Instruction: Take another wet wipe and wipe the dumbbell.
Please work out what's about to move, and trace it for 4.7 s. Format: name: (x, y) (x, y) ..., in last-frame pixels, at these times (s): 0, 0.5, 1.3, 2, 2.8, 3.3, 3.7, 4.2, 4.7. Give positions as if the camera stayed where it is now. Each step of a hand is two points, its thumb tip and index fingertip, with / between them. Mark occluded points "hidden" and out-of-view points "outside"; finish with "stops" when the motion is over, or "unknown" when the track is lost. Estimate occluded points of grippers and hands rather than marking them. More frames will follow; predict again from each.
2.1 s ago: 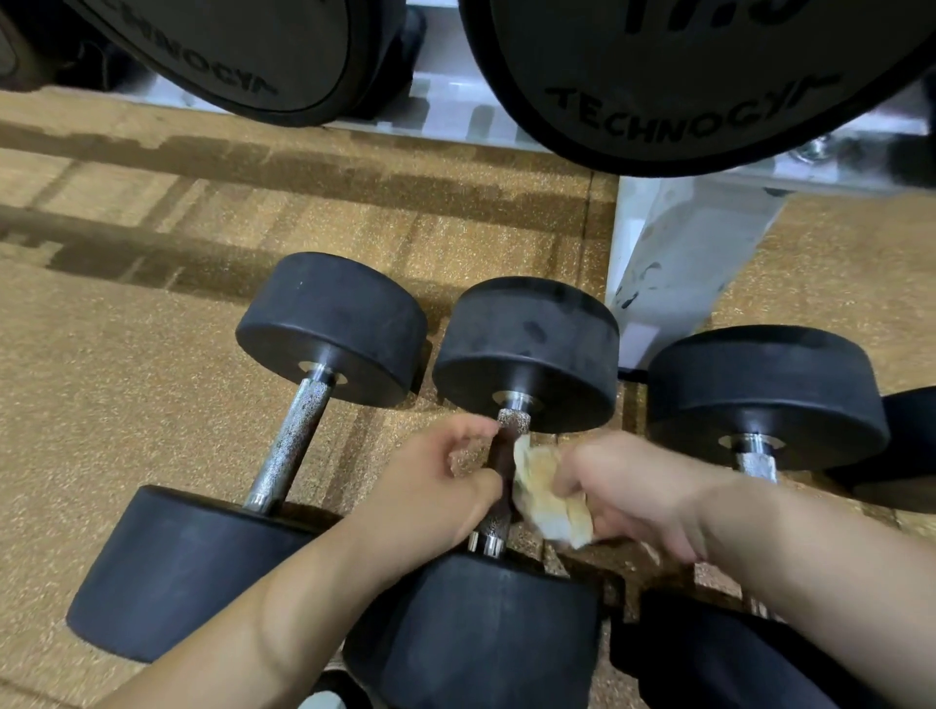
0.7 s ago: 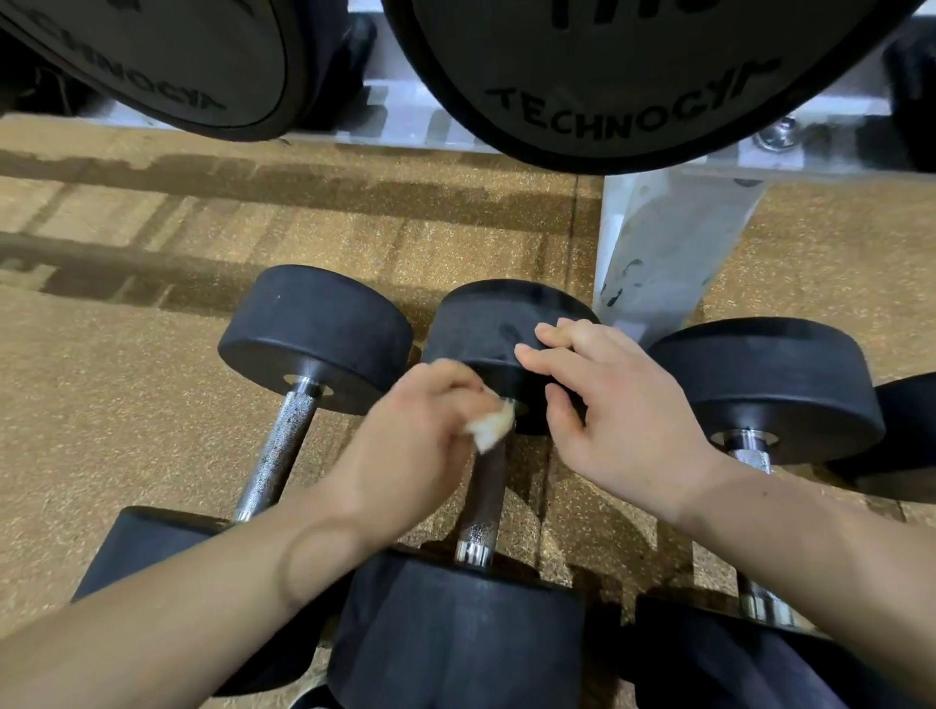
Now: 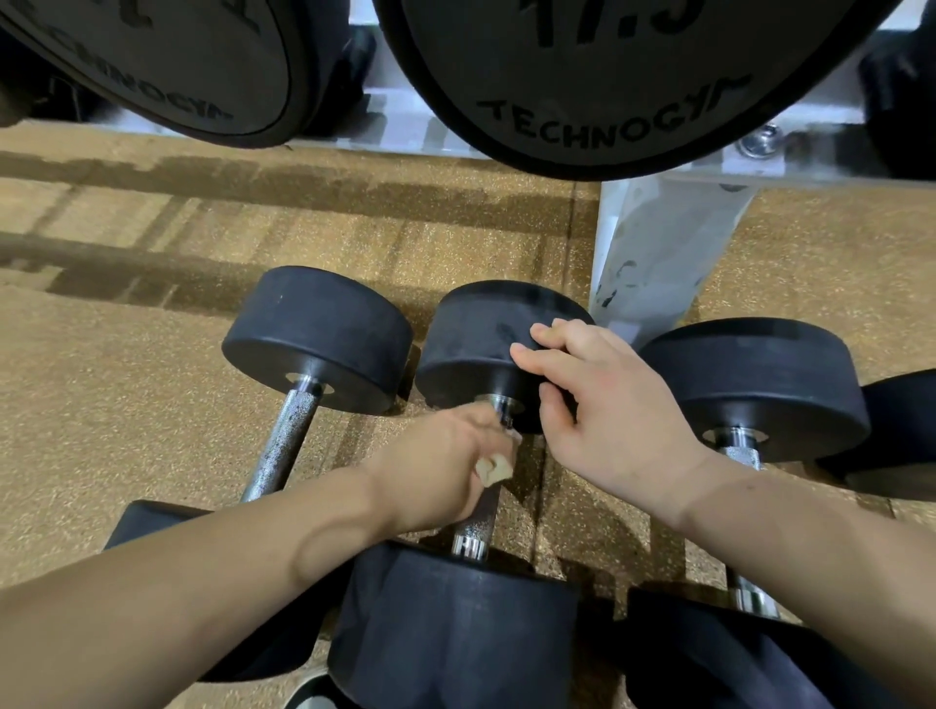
stained white wet wipe: (496, 466) (356, 457) (299, 470) (293, 435) (286, 396) (297, 389) (294, 390) (235, 412) (322, 418)
left hand: (480, 464)/(502, 480) (370, 474)/(385, 483) (247, 469)/(264, 472) (267, 417)/(262, 437) (291, 398)/(277, 398) (297, 385)/(295, 394) (293, 395)/(269, 420) (234, 387)/(239, 413) (283, 402)/(311, 401)
right hand: (553, 392)/(518, 354) (445, 416)/(417, 398) (301, 350)/(267, 296) (316, 355)/(282, 296) (335, 364)/(278, 296) stops

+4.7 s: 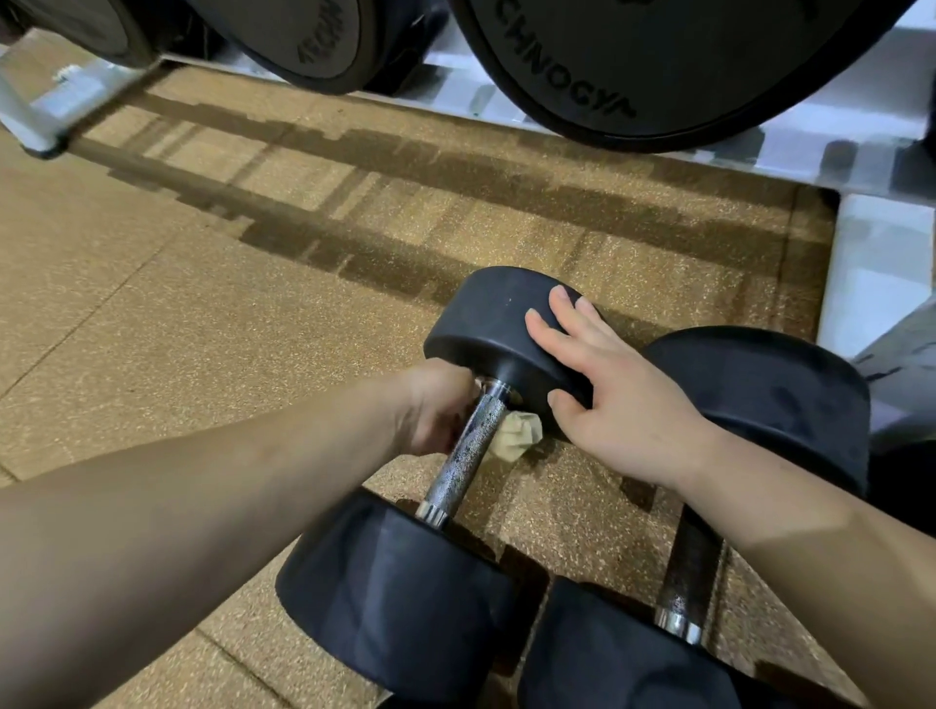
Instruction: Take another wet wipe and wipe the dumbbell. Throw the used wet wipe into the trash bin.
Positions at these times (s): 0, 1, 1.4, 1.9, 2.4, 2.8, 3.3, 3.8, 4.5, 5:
stained white wet wipe: (513, 434) (492, 472) (491, 466) (489, 459) (494, 443) (465, 448) (430, 454) (627, 469) hidden hidden
left hand: (475, 407)/(507, 414) (450, 402)/(452, 401) (432, 421)/(433, 409) (430, 418)/(429, 408) (428, 420)/(426, 412) (423, 420)/(422, 418) (414, 404)/(420, 419) (542, 409)/(550, 427) unknown
right hand: (560, 388)/(524, 306) (485, 441)/(469, 462) (499, 422)/(471, 431) (482, 449)/(456, 426) (504, 472)/(477, 462) (439, 504)/(431, 505) (486, 497)/(416, 454) (674, 445)/(621, 448) unknown

